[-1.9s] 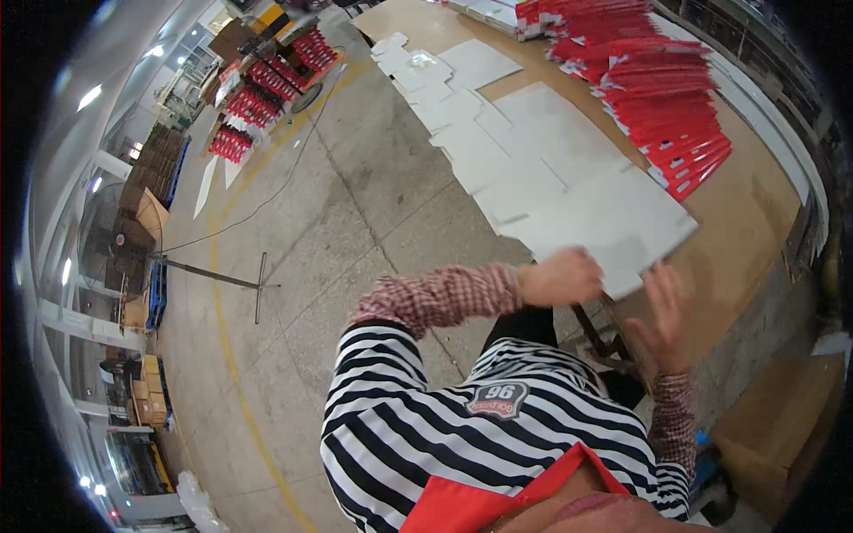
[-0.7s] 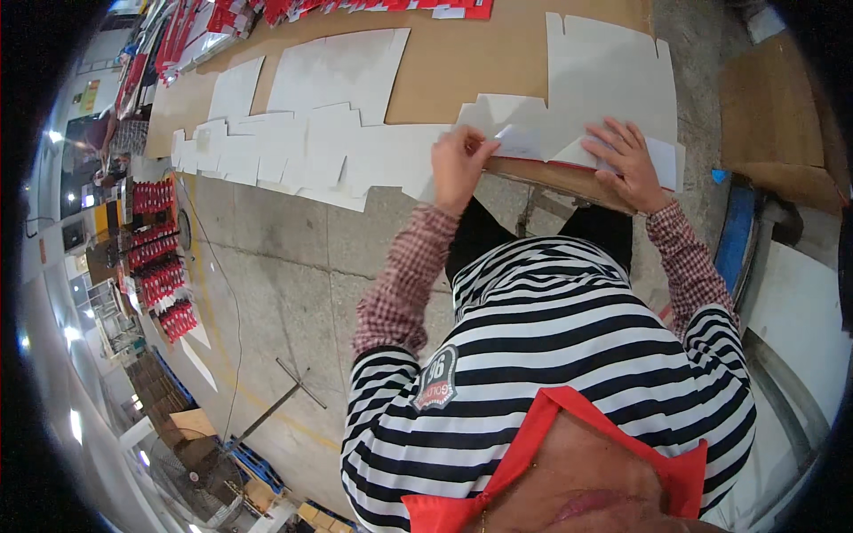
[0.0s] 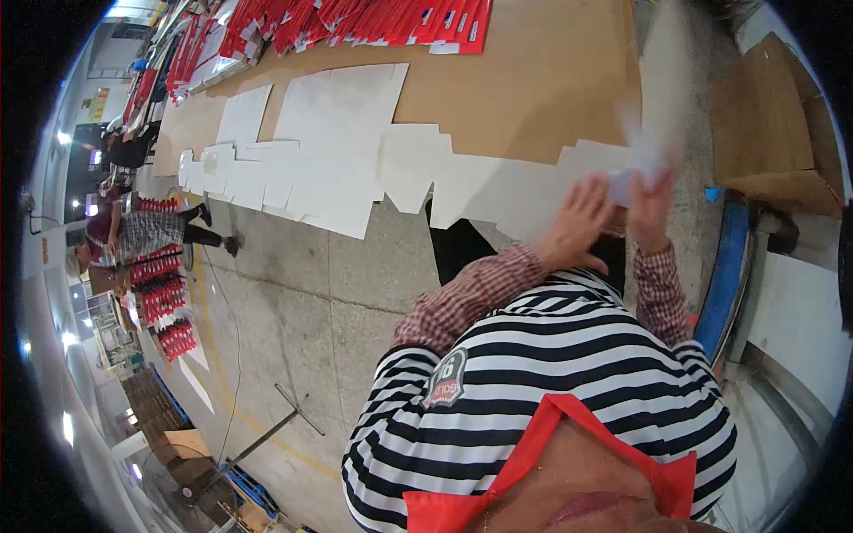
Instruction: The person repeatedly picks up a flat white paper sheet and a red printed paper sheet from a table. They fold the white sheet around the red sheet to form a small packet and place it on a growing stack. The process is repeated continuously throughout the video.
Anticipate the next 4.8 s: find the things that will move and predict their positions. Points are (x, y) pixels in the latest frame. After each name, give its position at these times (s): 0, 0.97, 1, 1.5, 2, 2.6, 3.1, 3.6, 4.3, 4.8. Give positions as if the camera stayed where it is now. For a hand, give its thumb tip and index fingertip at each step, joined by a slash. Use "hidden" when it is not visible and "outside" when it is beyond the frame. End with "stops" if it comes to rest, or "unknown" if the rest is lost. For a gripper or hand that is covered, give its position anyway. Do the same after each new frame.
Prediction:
red and white printed carton sheet: (648, 147) (568, 132) (567, 132) (570, 150) (570, 143) (577, 144) (556, 90) (514, 7) (461, 2) hidden
red and white printed carton sheet: (339, 125) (339, 125) (339, 125) (339, 125) (339, 125) (339, 125) (339, 125) (339, 125) (350, 125) (579, 158)
left hand: (596, 264)/(604, 193) (475, 212)/(482, 183) (472, 216)/(479, 187) (428, 201)/(415, 201) (524, 220)/(504, 145) (515, 150)/(504, 117) (510, 158)/(480, 123) (475, 161)/(448, 132) (392, 207)/(393, 197) (527, 216)/(536, 193)
right hand: (641, 178)/(649, 147) (514, 195)/(504, 163) (512, 199)/(502, 167) (518, 223)/(507, 195) (555, 205)/(539, 161) (568, 195)/(565, 162) (585, 174)/(591, 146) (514, 9)/outside (531, 107)/(522, 85) (654, 225)/(648, 210)

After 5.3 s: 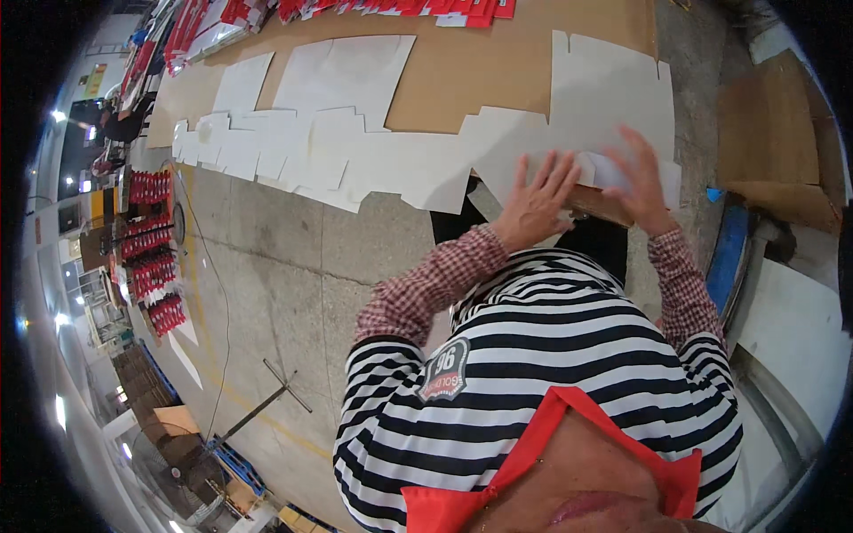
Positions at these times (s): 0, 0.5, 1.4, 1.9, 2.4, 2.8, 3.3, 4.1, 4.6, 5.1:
red and white printed carton sheet: (604, 117) (611, 120) (571, 92) (579, 103) (579, 112) (591, 131) (591, 131) (590, 127) (587, 81) outside
left hand: (560, 205)/(574, 170) (545, 196)/(546, 159) (535, 220)/(531, 155) (494, 140)/(484, 132) (466, 196)/(479, 165) (440, 179)/(410, 176) (543, 208)/(527, 126) (539, 144)/(526, 105) (545, 141)/(527, 103) (498, 135)/(472, 103)
right hand: (609, 180)/(615, 143) (595, 192)/(594, 157) (587, 153)/(574, 115) (582, 171)/(585, 126) (515, 180)/(501, 147) (528, 205)/(513, 170) (565, 199)/(548, 155) (577, 177)/(576, 143) (607, 164)/(619, 134) outside

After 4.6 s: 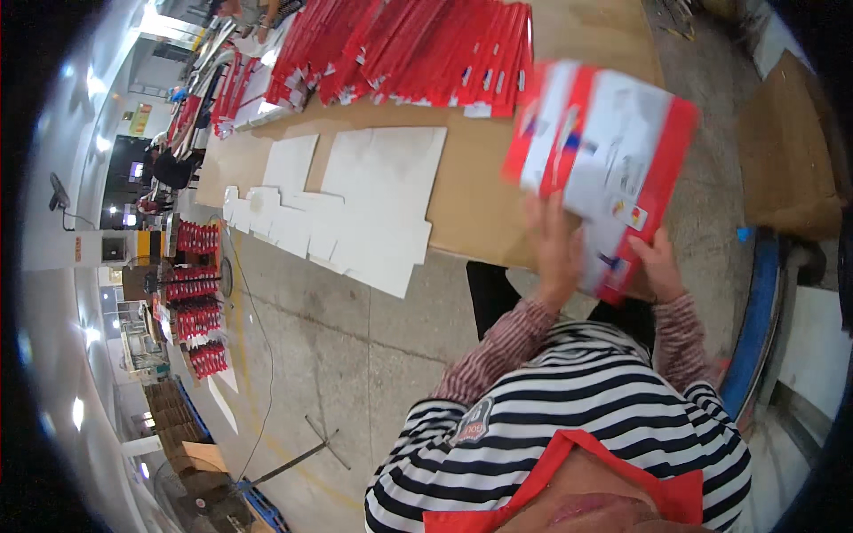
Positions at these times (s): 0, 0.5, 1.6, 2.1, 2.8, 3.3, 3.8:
red and white printed carton sheet: (604, 160) (577, 41) hidden hidden hidden hidden hidden
red and white printed carton sheet: (377, 192) (377, 192) (509, 249) (621, 196) (628, 199) (707, 212) (638, 192)
left hand: (569, 229)/(550, 196) (527, 224)/(501, 197) (563, 309)/(558, 298) (580, 249)/(577, 240) (577, 276)/(579, 244) (639, 334)/(660, 260) (537, 251)/(528, 244)
right hand: (629, 241)/(639, 207) (565, 40)/(572, 27) (590, 279)/(577, 261) (674, 243)/(682, 216) (619, 271)/(616, 235) (695, 249)/(708, 226) (630, 230)/(632, 185)

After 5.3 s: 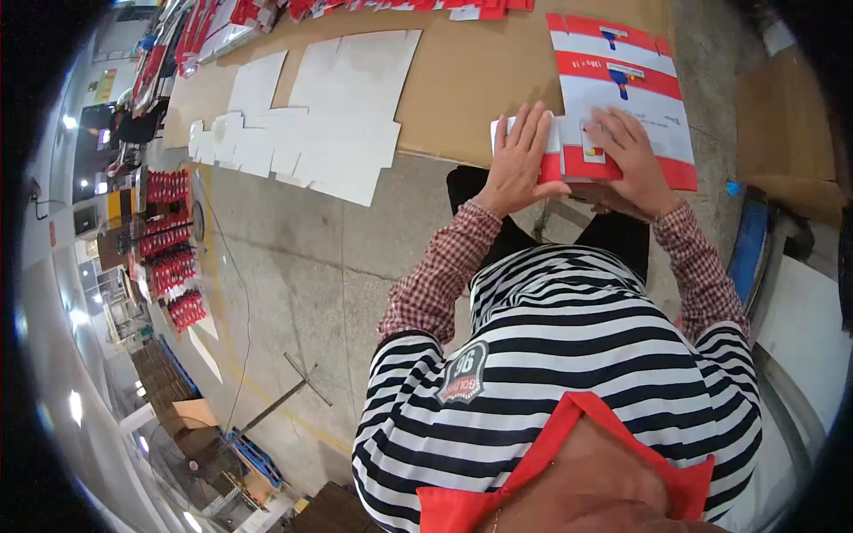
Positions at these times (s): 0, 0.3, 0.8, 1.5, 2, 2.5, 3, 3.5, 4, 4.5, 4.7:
red and white printed carton sheet: (616, 111) (618, 118) (617, 96) outside outside hidden hidden hidden hidden hidden hidden
red and white printed carton sheet: (360, 104) (360, 104) (360, 104) (360, 104) (341, 113) (413, 113) (593, 106) (596, 110) (582, 105) (626, 103) (635, 106)
left hand: (572, 195)/(544, 115) (575, 180)/(551, 118) (556, 124)/(549, 92) (502, 128)/(468, 99) (417, 154)/(381, 142) (464, 159)/(457, 158) (585, 153)/(583, 140) (600, 158)/(595, 128) (565, 133)/(546, 119) (606, 187)/(603, 130) (616, 190)/(614, 129)
right hand: (602, 177)/(587, 126) (587, 185)/(582, 139) (694, 152)/(687, 137) outside (601, 40)/(597, 35) (577, 109)/(559, 68) (479, 179)/(452, 152) (455, 186)/(426, 163) (477, 169)/(450, 144) (564, 118)/(549, 83) (580, 119)/(569, 82)

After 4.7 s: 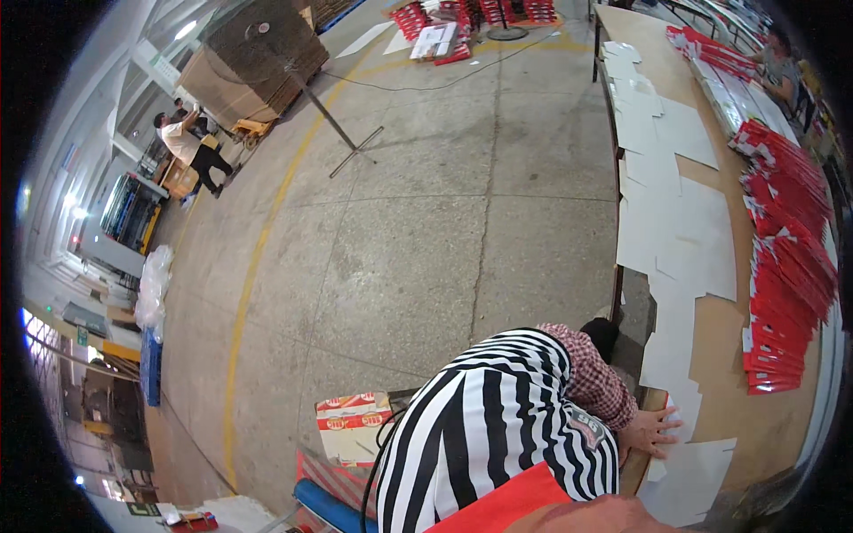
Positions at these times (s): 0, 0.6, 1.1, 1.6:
red and white printed carton sheet: (688, 473) (712, 445) (700, 474) (694, 432)
left hand: (616, 468)/(664, 459) (605, 470)/(646, 467) (662, 406)/(676, 396) (662, 362)/(665, 352)
right hand: (676, 435)/(701, 423) (677, 442)/(704, 435) (673, 477)/(705, 476) (661, 434)/(679, 428)

